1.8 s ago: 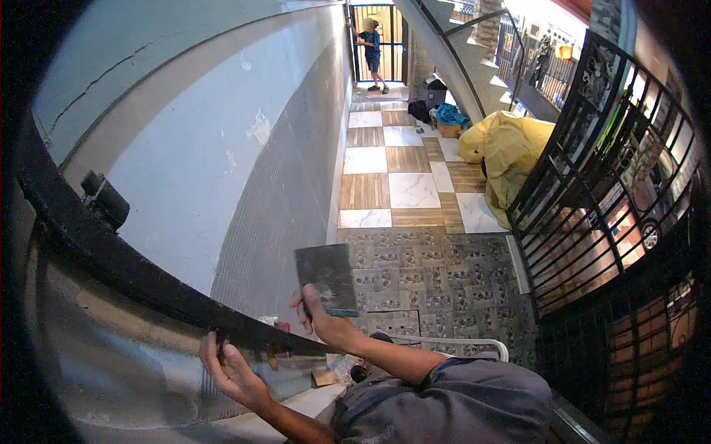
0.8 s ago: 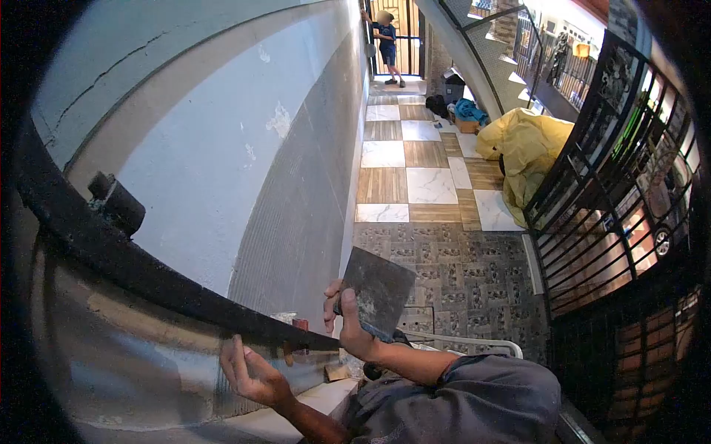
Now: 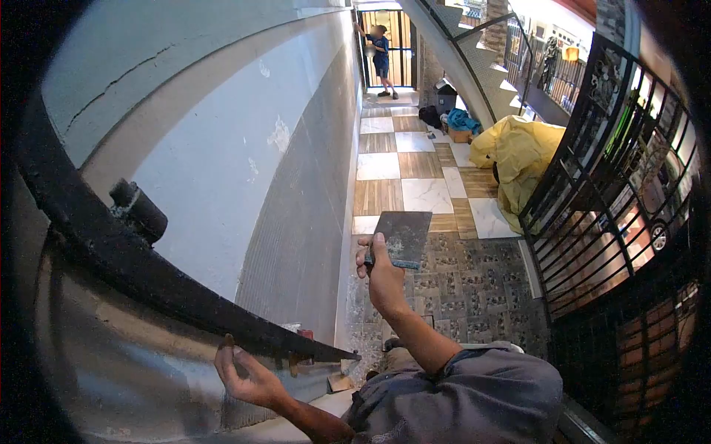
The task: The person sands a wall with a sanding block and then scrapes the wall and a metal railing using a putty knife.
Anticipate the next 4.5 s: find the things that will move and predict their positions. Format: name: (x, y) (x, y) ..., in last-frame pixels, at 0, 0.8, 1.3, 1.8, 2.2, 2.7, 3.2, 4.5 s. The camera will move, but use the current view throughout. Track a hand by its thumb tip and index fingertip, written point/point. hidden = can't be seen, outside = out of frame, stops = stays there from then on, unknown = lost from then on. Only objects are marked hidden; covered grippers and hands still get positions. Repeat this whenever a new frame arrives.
wide metal putty knife: (401, 240) (370, 253) (370, 253) (413, 220) (404, 232) (418, 224) (396, 203) (253, 356)
left hand: (235, 350)/(228, 345) (249, 342)/(247, 337) (245, 340)/(251, 350) (239, 342)/(254, 350) (235, 341)/(249, 355) (273, 373)/(267, 347) (390, 247)/(383, 234) (267, 381)/(252, 366)
right hand: (382, 235)/(363, 244) (345, 252)/(326, 266) (345, 253)/(328, 267) (390, 216)/(379, 232) (381, 228)/(375, 246) (391, 216)/(384, 223) (388, 210)/(395, 202) (331, 217)/(332, 161)

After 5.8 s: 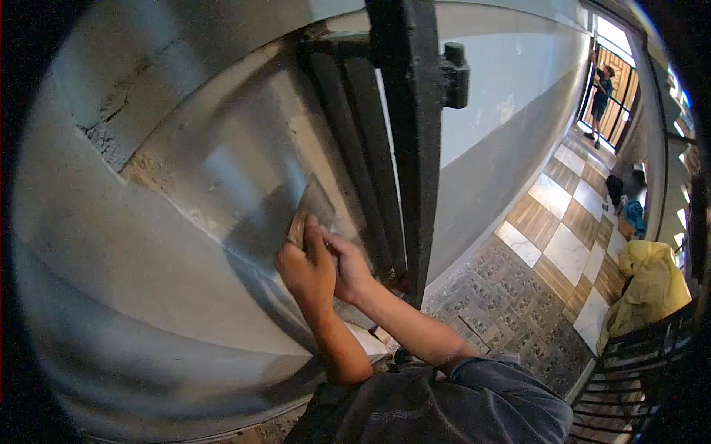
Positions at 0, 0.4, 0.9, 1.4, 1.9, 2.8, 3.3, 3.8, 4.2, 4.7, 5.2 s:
wide metal putty knife: (312, 212) (317, 171) (311, 151) (321, 161) (318, 158) (313, 160) (316, 160) (308, 142) (308, 144) (316, 157) (309, 141)
left hand: (313, 217)/(310, 220) (317, 168)/(313, 173) (321, 155)/(308, 155) (325, 163)/(305, 143) (330, 156)/(311, 142) (320, 165)/(312, 155) (324, 165)/(311, 158) (324, 146)/(307, 145) (318, 153)/(304, 145) (325, 157)/(313, 148) (323, 141)/(313, 147)
right hand: (323, 226)/(306, 231) (328, 177)/(314, 182) (325, 163)/(312, 162) (324, 181)/(317, 174) (327, 168)/(315, 165) (326, 170)/(321, 166) (328, 174)/(322, 170) (323, 157)/(311, 154) (320, 161)/(310, 160) (324, 177)/(317, 169) (326, 155)/(317, 154)

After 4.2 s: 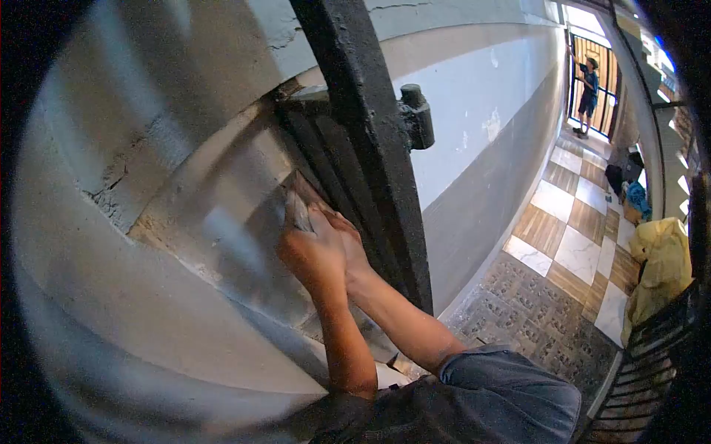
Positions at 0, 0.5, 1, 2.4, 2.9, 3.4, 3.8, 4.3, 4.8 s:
wide metal putty knife: (302, 202) (312, 214) (302, 199) (376, 326) (381, 316) (375, 318) (369, 317) (357, 323) (359, 331)
left hand: (312, 212)/(298, 203) (320, 216)/(307, 207) (316, 200)/(306, 206) (408, 328)/(347, 290) (422, 327)/(360, 286) (410, 328)/(345, 283) (404, 324)/(341, 284) (397, 331)/(329, 294) (379, 341)/(340, 301)
right hand: (317, 217)/(306, 216) (322, 233)/(314, 224) (321, 211)/(313, 210) (395, 330)/(390, 323) (390, 343)/(390, 310) (371, 338)/(372, 305) (370, 343)/(368, 307) (367, 343)/(360, 313) (380, 365)/(371, 307)

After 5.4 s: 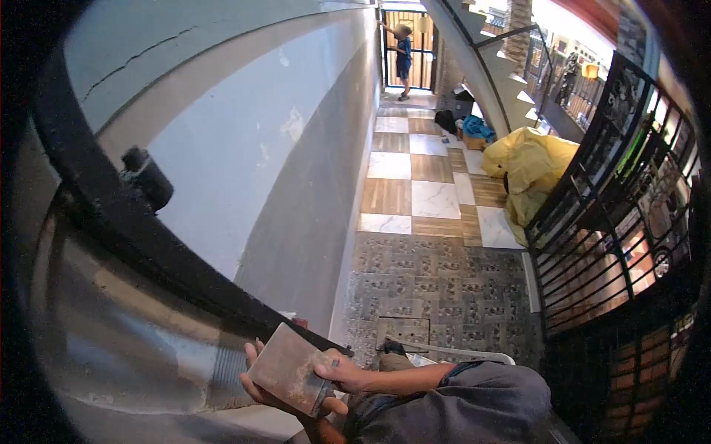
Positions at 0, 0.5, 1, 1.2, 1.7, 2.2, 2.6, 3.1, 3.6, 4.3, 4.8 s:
wide metal putty knife: (293, 370) (363, 299) (358, 285) (318, 350) (286, 356) (304, 336) (376, 243) (395, 254) (399, 241) (384, 240) (360, 262)
left hand: (327, 386)/(240, 370) (352, 361)/(270, 323) (308, 343)/(270, 312) (294, 360)/(260, 324) (265, 370)/(240, 344) (238, 373)/(212, 350) (265, 349)/(243, 334) (270, 344)/(250, 334) (276, 341)/(250, 332) (279, 349)/(253, 337) (260, 350)/(251, 345)
right hand: (315, 367)/(305, 374) (359, 316)/(354, 307) (355, 307)/(356, 296) (326, 358)/(319, 345) (285, 374)/(276, 365) (292, 339)/(280, 343) (364, 246)/(348, 273) (377, 254)/(363, 277) (389, 245)/(372, 265) (369, 247)/(360, 260) (353, 267)/(346, 283)

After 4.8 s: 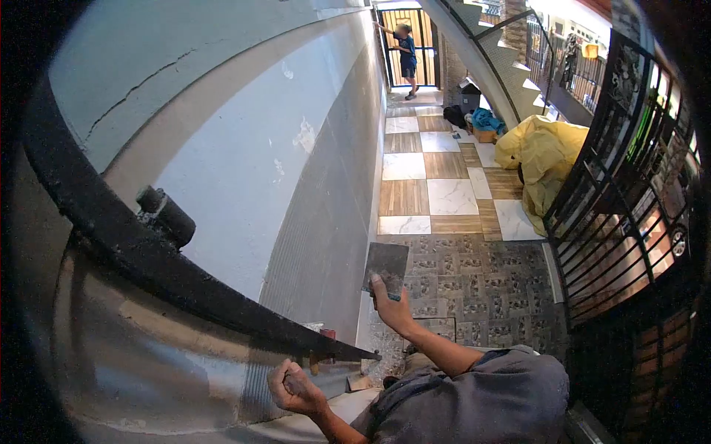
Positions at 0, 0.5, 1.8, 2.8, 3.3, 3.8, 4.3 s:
wide metal putty knife: (386, 271) (412, 270) (165, 338) (142, 336) (146, 337) (144, 328) (132, 322)
left hand: (292, 367)/(283, 362) (305, 376)/(286, 362) (149, 345)/(149, 337) (131, 332)/(123, 333) (134, 332)/(125, 333) (137, 326)/(127, 323) (127, 318)/(115, 317)
right hand: (378, 277)/(372, 292) (389, 293)/(381, 285) (176, 333)/(175, 328) (151, 331)/(144, 326) (154, 333)/(148, 329) (155, 325)/(152, 327) (143, 319)/(139, 325)

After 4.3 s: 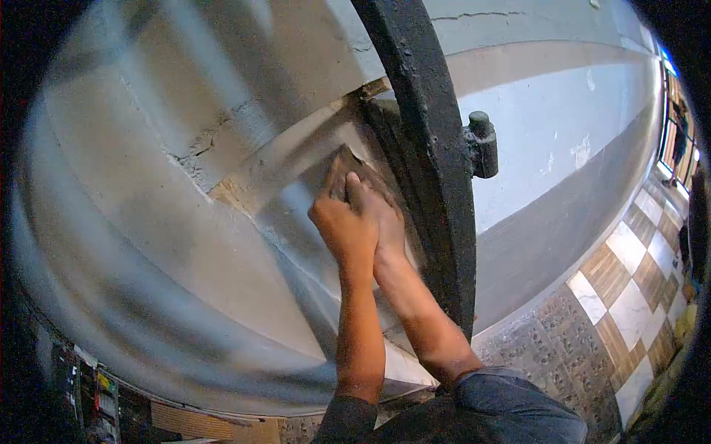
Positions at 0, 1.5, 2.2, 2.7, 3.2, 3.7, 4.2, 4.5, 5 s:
wide metal putty knife: (354, 179) (364, 185) (368, 197) (363, 187) (355, 174) (357, 196) (373, 242) (368, 255) (377, 249)
left hand: (356, 174)/(342, 165) (366, 178)/(354, 180) (365, 187)/(356, 186) (367, 184)/(357, 183) (359, 177)/(348, 168) (355, 187)/(346, 179) (371, 242)/(361, 227) (368, 256)/(363, 244) (374, 251)/(371, 236)
right hand: (366, 184)/(356, 184) (374, 188)/(364, 186) (373, 195)/(367, 192) (376, 198)/(371, 189) (372, 185)/(364, 176) (369, 194)/(358, 184) (387, 244)/(376, 233) (383, 259)/(370, 259) (391, 255)/(380, 253)

